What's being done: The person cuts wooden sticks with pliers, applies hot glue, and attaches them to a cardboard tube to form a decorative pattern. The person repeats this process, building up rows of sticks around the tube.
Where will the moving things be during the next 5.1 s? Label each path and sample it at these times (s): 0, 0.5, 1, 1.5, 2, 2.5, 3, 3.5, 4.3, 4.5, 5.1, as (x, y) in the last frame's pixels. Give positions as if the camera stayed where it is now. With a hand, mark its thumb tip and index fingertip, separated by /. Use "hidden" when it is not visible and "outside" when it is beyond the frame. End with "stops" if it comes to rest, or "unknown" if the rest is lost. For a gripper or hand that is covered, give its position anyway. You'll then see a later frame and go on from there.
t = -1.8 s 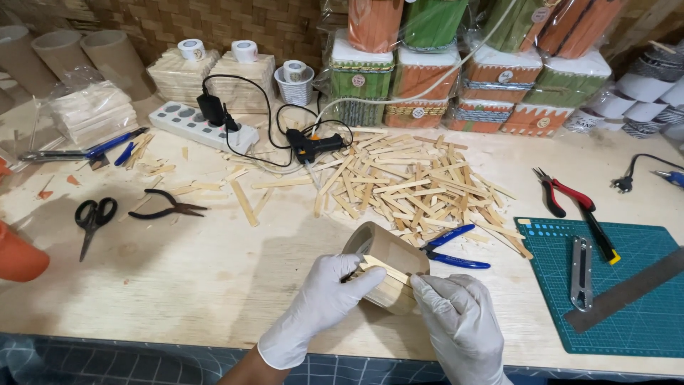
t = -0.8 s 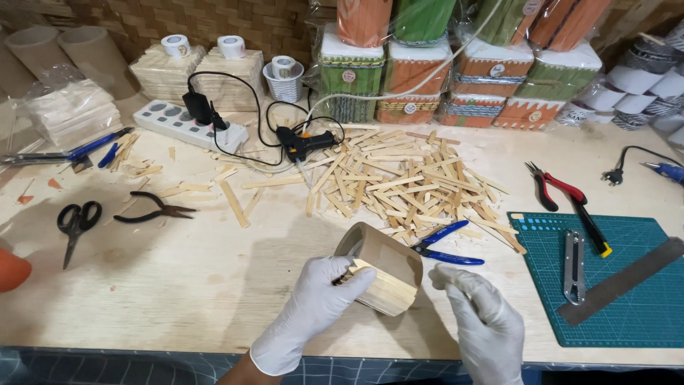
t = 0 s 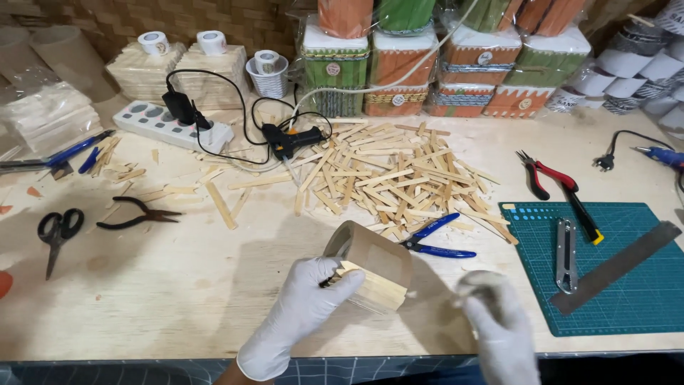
cardboard tube partly covered with sticks: (370, 266) (373, 269) (371, 271) (372, 271) (372, 270) (373, 275) (370, 271) (370, 268) (370, 268) (372, 270) (341, 255)
left hand: (361, 274)/(367, 278) (364, 279)/(351, 297) (362, 284)/(369, 280) (364, 287)/(367, 284) (363, 279)/(365, 282) (369, 291)/(363, 299) (368, 286)/(369, 285) (366, 281)/(367, 287) (368, 282)/(370, 278) (369, 284)/(372, 280) (340, 261)/(342, 259)
right hand: (461, 301)/(462, 287) (398, 292)/(404, 300) (394, 298)/(393, 297) (402, 297)/(403, 307) (401, 294)/(404, 299) (397, 307)/(391, 295) (397, 304)/(390, 294) (380, 292)/(390, 280) (400, 291)/(401, 302) (400, 296)/(397, 304) (445, 279)/(424, 270)

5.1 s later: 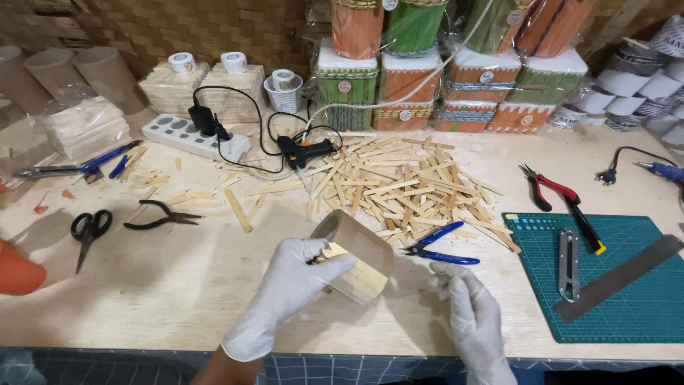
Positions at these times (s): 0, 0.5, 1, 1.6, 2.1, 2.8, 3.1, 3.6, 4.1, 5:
cardboard tube partly covered with sticks: (354, 256) (294, 222) (304, 222) (232, 231) (292, 217) (297, 213) (297, 213) (297, 213) (297, 213) (303, 214)
long thin wooden stick: hidden (379, 234) (379, 234) (379, 234) (379, 234) (390, 232) (394, 231) (396, 224) (403, 214) (423, 188)
left hand: (353, 260)/(355, 258) (323, 220)/(302, 228) (310, 230)/(312, 213) (226, 255)/(243, 241) (292, 234)/(296, 227) (369, 235)/(367, 224) (354, 232)/(361, 232) (377, 233)/(380, 231) (378, 230)/(379, 217) (294, 236)/(307, 202)
right hand: (452, 281)/(432, 273) (476, 282)/(466, 274) (475, 276)/(463, 285) (471, 278)/(457, 284) (470, 278)/(456, 287) (437, 257)/(442, 249) (441, 204)/(445, 199) (412, 230)/(418, 204) (437, 216)/(438, 216) (446, 205)/(448, 199)

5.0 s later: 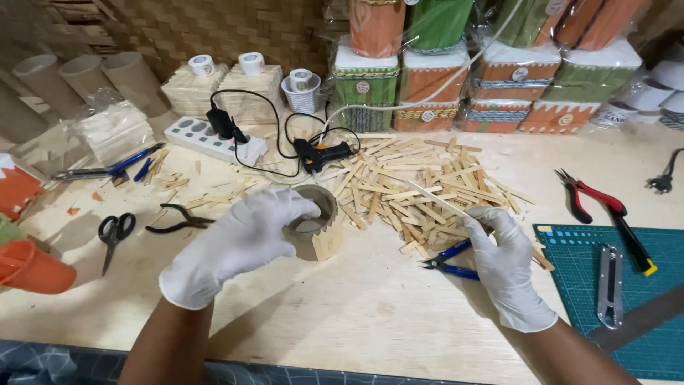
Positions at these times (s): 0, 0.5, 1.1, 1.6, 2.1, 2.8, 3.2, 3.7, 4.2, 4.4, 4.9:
cardboard tube partly covered with sticks: (313, 222) (315, 220) (356, 217) (348, 216) (369, 226) (339, 206) (338, 203) (340, 209) (344, 218) (342, 215) (332, 206)
long thin wooden stick: (438, 200) (440, 207) (430, 219) (402, 255) (406, 231) (388, 268) stops
left hand: (299, 251)/(314, 215) (305, 256)/(304, 234) (357, 236)/(350, 227) (348, 221)/(344, 210) (367, 242)/(365, 228) (324, 218)/(327, 211) (325, 214)/(325, 206) (328, 215)/(331, 206) (335, 221)/(339, 203) (333, 222)/(335, 203) (324, 214)/(324, 193)
right hand: (464, 218)/(467, 212) (468, 222)/(469, 216) (456, 226)/(456, 220) (432, 243)/(433, 242) (444, 238)/(442, 234) (383, 260)/(387, 236) (393, 221)/(399, 225) (376, 251)/(385, 242) (390, 227)/(406, 228) (445, 190)/(445, 191) (424, 257)/(426, 245)

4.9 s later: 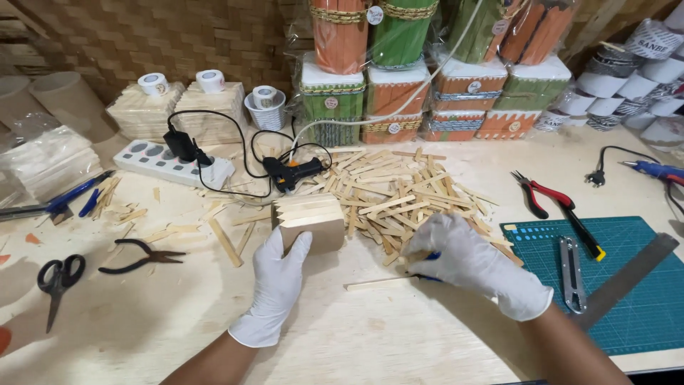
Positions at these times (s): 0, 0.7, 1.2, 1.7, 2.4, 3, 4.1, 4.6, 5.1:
cardboard tube partly covered with sticks: (309, 224) (339, 237) (353, 244) (355, 251) (356, 253) stops
flat pointed wooden stick: (413, 259) (383, 262) (371, 260) (364, 267) (359, 270) (357, 273) (352, 272) stops
left hand: (306, 234)/(303, 212) (337, 258)/(335, 233) (348, 271)/(352, 239) (349, 281)/(352, 247) (347, 267)/(361, 243) (351, 271)/(363, 249) (348, 271)/(353, 249) stops
right hand: (407, 266)/(407, 254) (410, 254)/(407, 253) (408, 252)/(401, 247) (399, 259)/(395, 248) (393, 267)/(392, 249) (392, 272)/(394, 251) (387, 268)/(385, 232) stops

